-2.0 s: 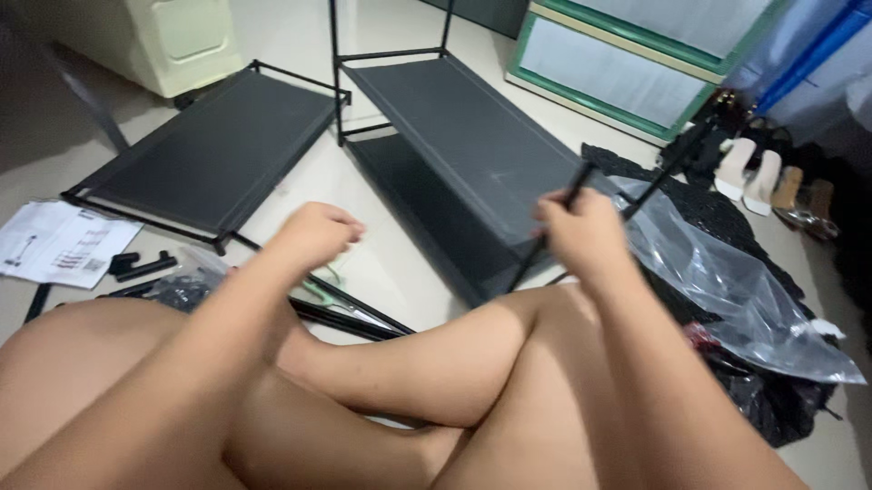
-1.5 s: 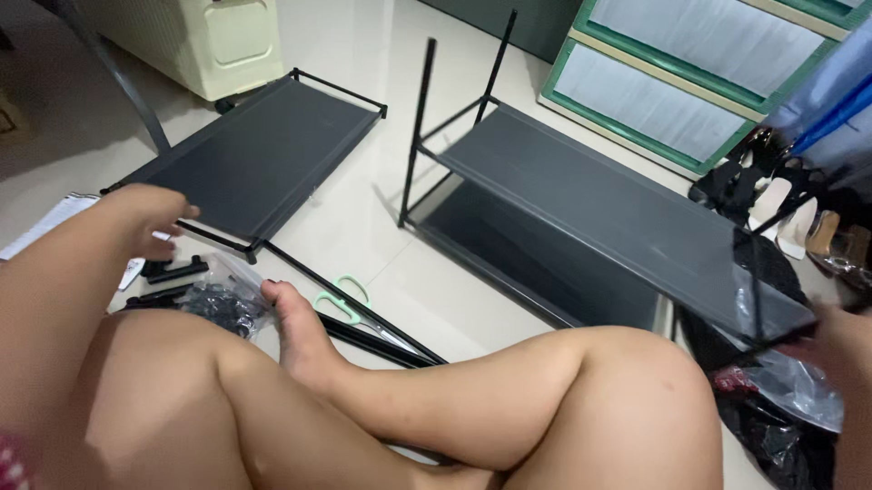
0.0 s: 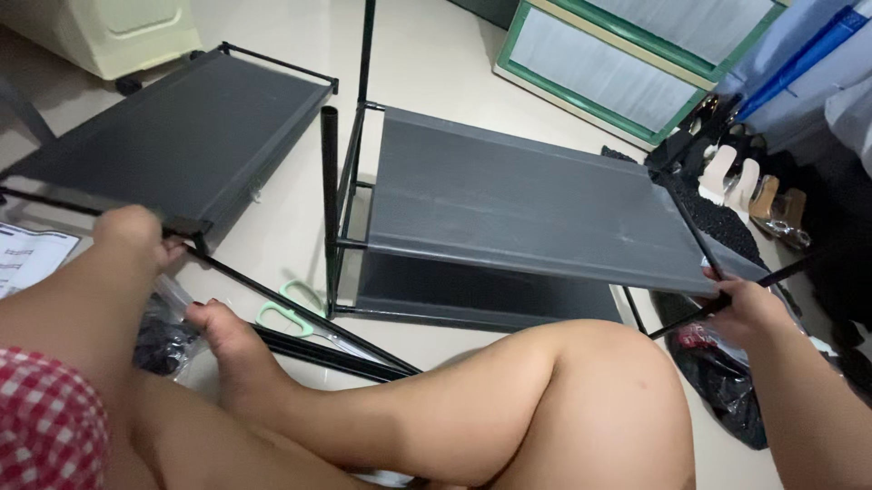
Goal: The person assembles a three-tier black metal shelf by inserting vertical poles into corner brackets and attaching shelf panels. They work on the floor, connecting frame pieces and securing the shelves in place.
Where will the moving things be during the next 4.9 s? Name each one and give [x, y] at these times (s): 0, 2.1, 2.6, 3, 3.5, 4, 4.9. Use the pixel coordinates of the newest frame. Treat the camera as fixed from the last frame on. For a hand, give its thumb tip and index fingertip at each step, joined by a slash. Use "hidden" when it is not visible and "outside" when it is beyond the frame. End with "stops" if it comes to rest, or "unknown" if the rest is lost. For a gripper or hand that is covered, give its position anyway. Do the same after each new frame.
black two-tier shelf frame with upright poles: [511, 225] [491, 211] [501, 226] [501, 226] [501, 226] [501, 226] [479, 239]
dark gray fabric shelf panel with corner brackets: [177, 136] outside [545, 56] [541, 49] [555, 55] [556, 61] [588, 91]
left hand: [129, 213]/[153, 224] outside outside outside outside outside/[296, 38] [279, 121]/[288, 106]
right hand: [717, 279]/[703, 268] [671, 252]/[658, 244] [852, 207]/[820, 201] [842, 190]/[818, 177] outside/[858, 180] [855, 203]/[818, 205] [302, 69]/[298, 19]

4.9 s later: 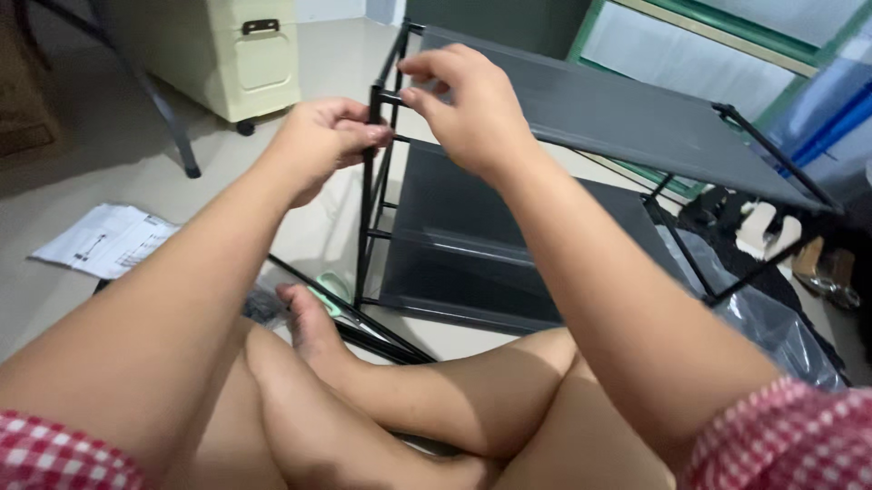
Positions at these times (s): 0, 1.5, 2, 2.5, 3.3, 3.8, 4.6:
black two-tier shelf frame with upright poles: [511, 238] [484, 222] [490, 223] [527, 228] [445, 182] [407, 170] [421, 182]
dark gray fabric shelf panel with corner brackets: [593, 116] [601, 116] [608, 124] [579, 112] [498, 70] [470, 57] [484, 80]
left hand: [376, 132]/[380, 124] [388, 128]/[391, 141] [396, 128]/[396, 144] [387, 135]/[376, 137] [528, 225]/[511, 203] [579, 204]/[574, 200] [562, 204]/[566, 225]
right hand: [402, 94]/[403, 66] [381, 84]/[374, 73] [376, 104]/[376, 107] [808, 122]/[807, 111] [664, 205]/[658, 195] [661, 163]/[638, 160] [649, 155]/[649, 153]

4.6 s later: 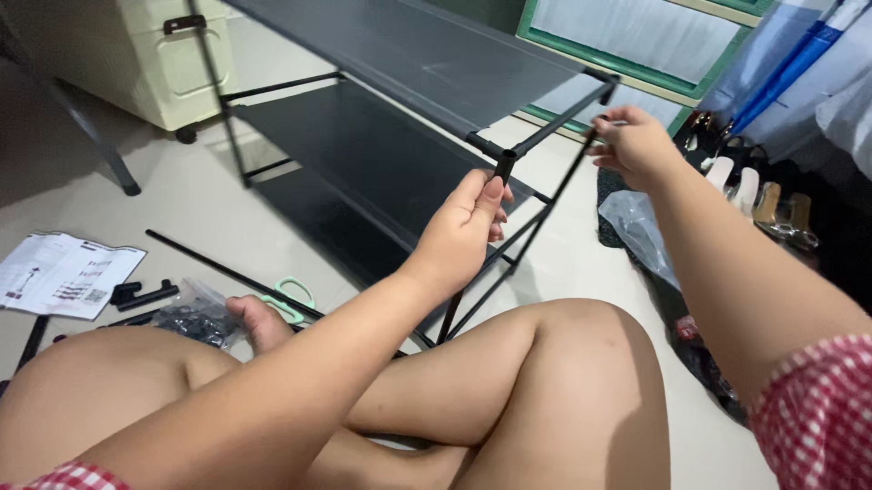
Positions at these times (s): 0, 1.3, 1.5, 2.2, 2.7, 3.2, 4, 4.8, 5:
black two-tier shelf frame with upright poles: [375, 170] [446, 227] [450, 225] [458, 211] [450, 199] [393, 171] [386, 179] stops
dark gray fabric shelf panel with corner brackets: [416, 57] [475, 75] [477, 76] [475, 64] [462, 61] [425, 43] [422, 51] [424, 58] [422, 60]
left hand: [498, 181]/[507, 202] [445, 188]/[447, 174] [450, 173]/[457, 175] [448, 179]/[447, 181] [416, 227]/[388, 227] [498, 189]/[476, 167] [496, 167]/[479, 190] [496, 163]/[487, 185] [498, 164]/[488, 185]
right hand: [598, 121]/[598, 119] [459, 163]/[460, 144] [455, 158]/[456, 141] [440, 150]/[466, 161] [649, 101]/[618, 138] [522, 96]/[496, 127] [502, 108]/[493, 131] [506, 101]/[492, 131] [504, 100]/[492, 131]

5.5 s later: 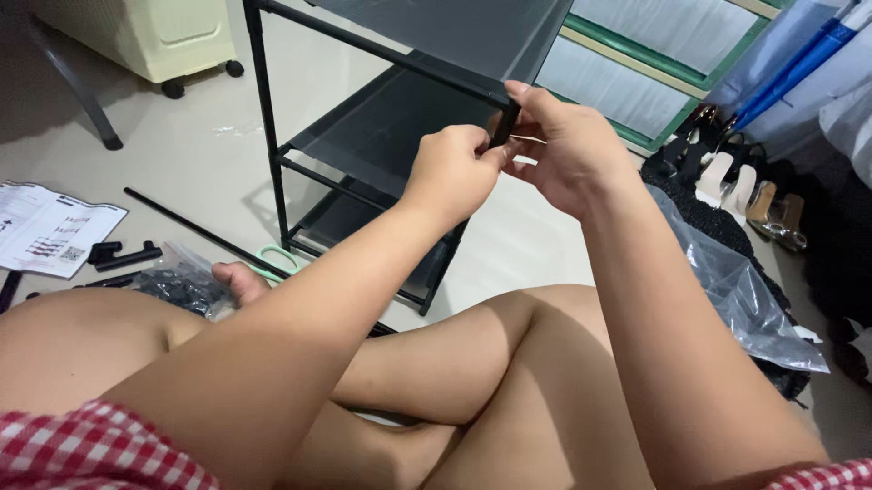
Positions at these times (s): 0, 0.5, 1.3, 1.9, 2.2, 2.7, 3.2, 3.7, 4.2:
black two-tier shelf frame with upright poles: [388, 143] [393, 143] [428, 146] [427, 153] [425, 185] [424, 174] [456, 141] [433, 153] [432, 150]
dark gray fabric shelf panel with corner brackets: [439, 20] [442, 21] outside [460, 4] [477, 47] [471, 35] [515, 30] [495, 46] [497, 45]
left hand: [513, 143]/[499, 158] [514, 123]/[512, 131] [434, 113]/[430, 120] [279, 65]/[280, 67] [233, 54]/[172, 23] [418, 243]/[392, 251] [461, 171]/[431, 151] [605, 191]/[590, 190] [585, 198]/[588, 195]
right hand: [519, 84]/[512, 117] [515, 93]/[524, 118] [545, 107]/[570, 54] [467, 64]/[479, 56] [758, 54]/[779, 50] [744, 161]/[697, 184] [661, 151]/[606, 182] [670, 142]/[644, 177] [601, 146]/[578, 176]

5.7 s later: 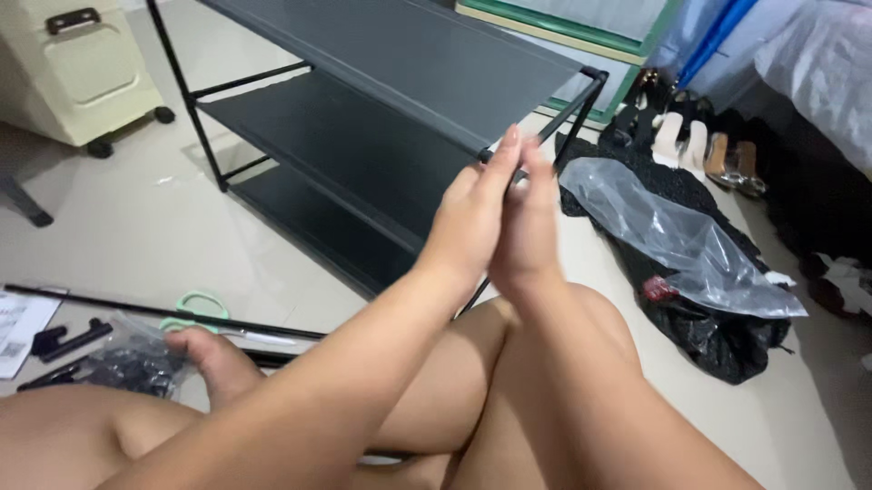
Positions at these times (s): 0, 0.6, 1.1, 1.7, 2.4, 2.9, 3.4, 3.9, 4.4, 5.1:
black two-tier shelf frame with upright poles: [354, 157] [376, 172] [379, 183] [348, 173] [340, 170] [340, 165] [328, 176] [337, 175] [335, 174] [372, 142]
dark gray fabric shelf panel with corner brackets: [402, 52] [414, 46] [369, 41] [362, 50] [356, 46] [355, 44] [343, 52] [353, 52] [354, 52] [368, 8]
left hand: [514, 136]/[527, 184] [434, 113]/[450, 145] [346, 97]/[302, 127] [451, 118]/[475, 133] [449, 108]/[471, 160] [454, 113]/[475, 147] [430, 113]/[452, 166] [449, 119]/[473, 152] [436, 135]/[444, 165] [277, 27]/[253, 89]
right hand: [539, 153]/[502, 158] [619, 55]/[583, 88] [484, 96]/[475, 154] [457, 132]/[441, 150] [466, 127]/[437, 142] [445, 137]/[438, 147] [460, 129]/[422, 146] [470, 130]/[442, 150] [519, 110]/[479, 140] [558, 139]/[551, 149]

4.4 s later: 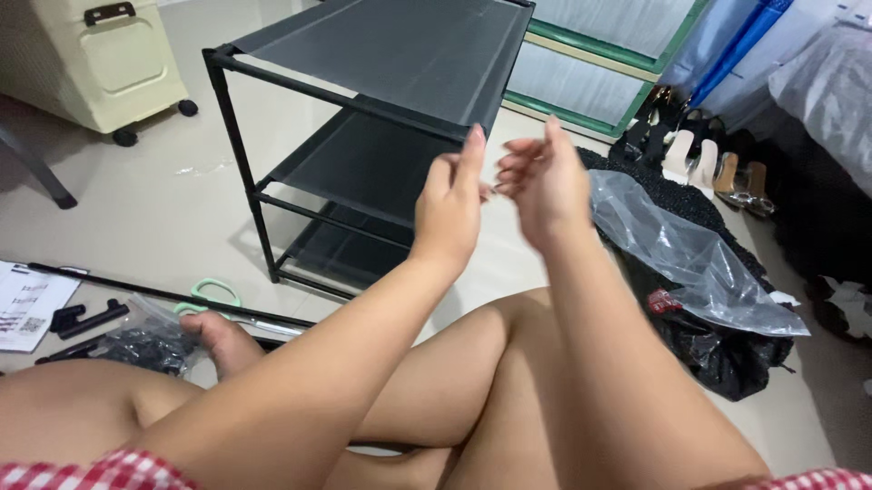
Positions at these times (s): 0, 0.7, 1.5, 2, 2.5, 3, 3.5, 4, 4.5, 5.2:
black two-tier shelf frame with upright poles: [371, 170] [408, 141] [385, 149] [312, 146] [314, 156] [315, 151] [318, 155] [319, 154] [318, 154] [359, 144]
dark gray fabric shelf panel with corner brackets: [398, 52] [415, 10] [387, 27] [343, 28] [347, 42] [349, 37] [354, 43] [356, 49] [353, 47] [374, 36]
left hand: [474, 137]/[476, 166] [326, 24]/[298, 84] [206, 20]/[133, 22] [494, 104]/[504, 161] [492, 117]/[514, 159] [471, 133]/[486, 181] [495, 132]/[518, 131] [504, 129]/[516, 174] [495, 129]/[504, 168] [419, 121]/[422, 180]
right hand: [555, 116]/[512, 143] [588, 146]/[580, 156] [643, 82]/[621, 116] [512, 113]/[484, 155] [506, 131]/[477, 146] [513, 143]/[469, 169] [509, 143]/[476, 159] [519, 136]/[485, 153] [508, 142]/[479, 161] [583, 44]/[553, 78]

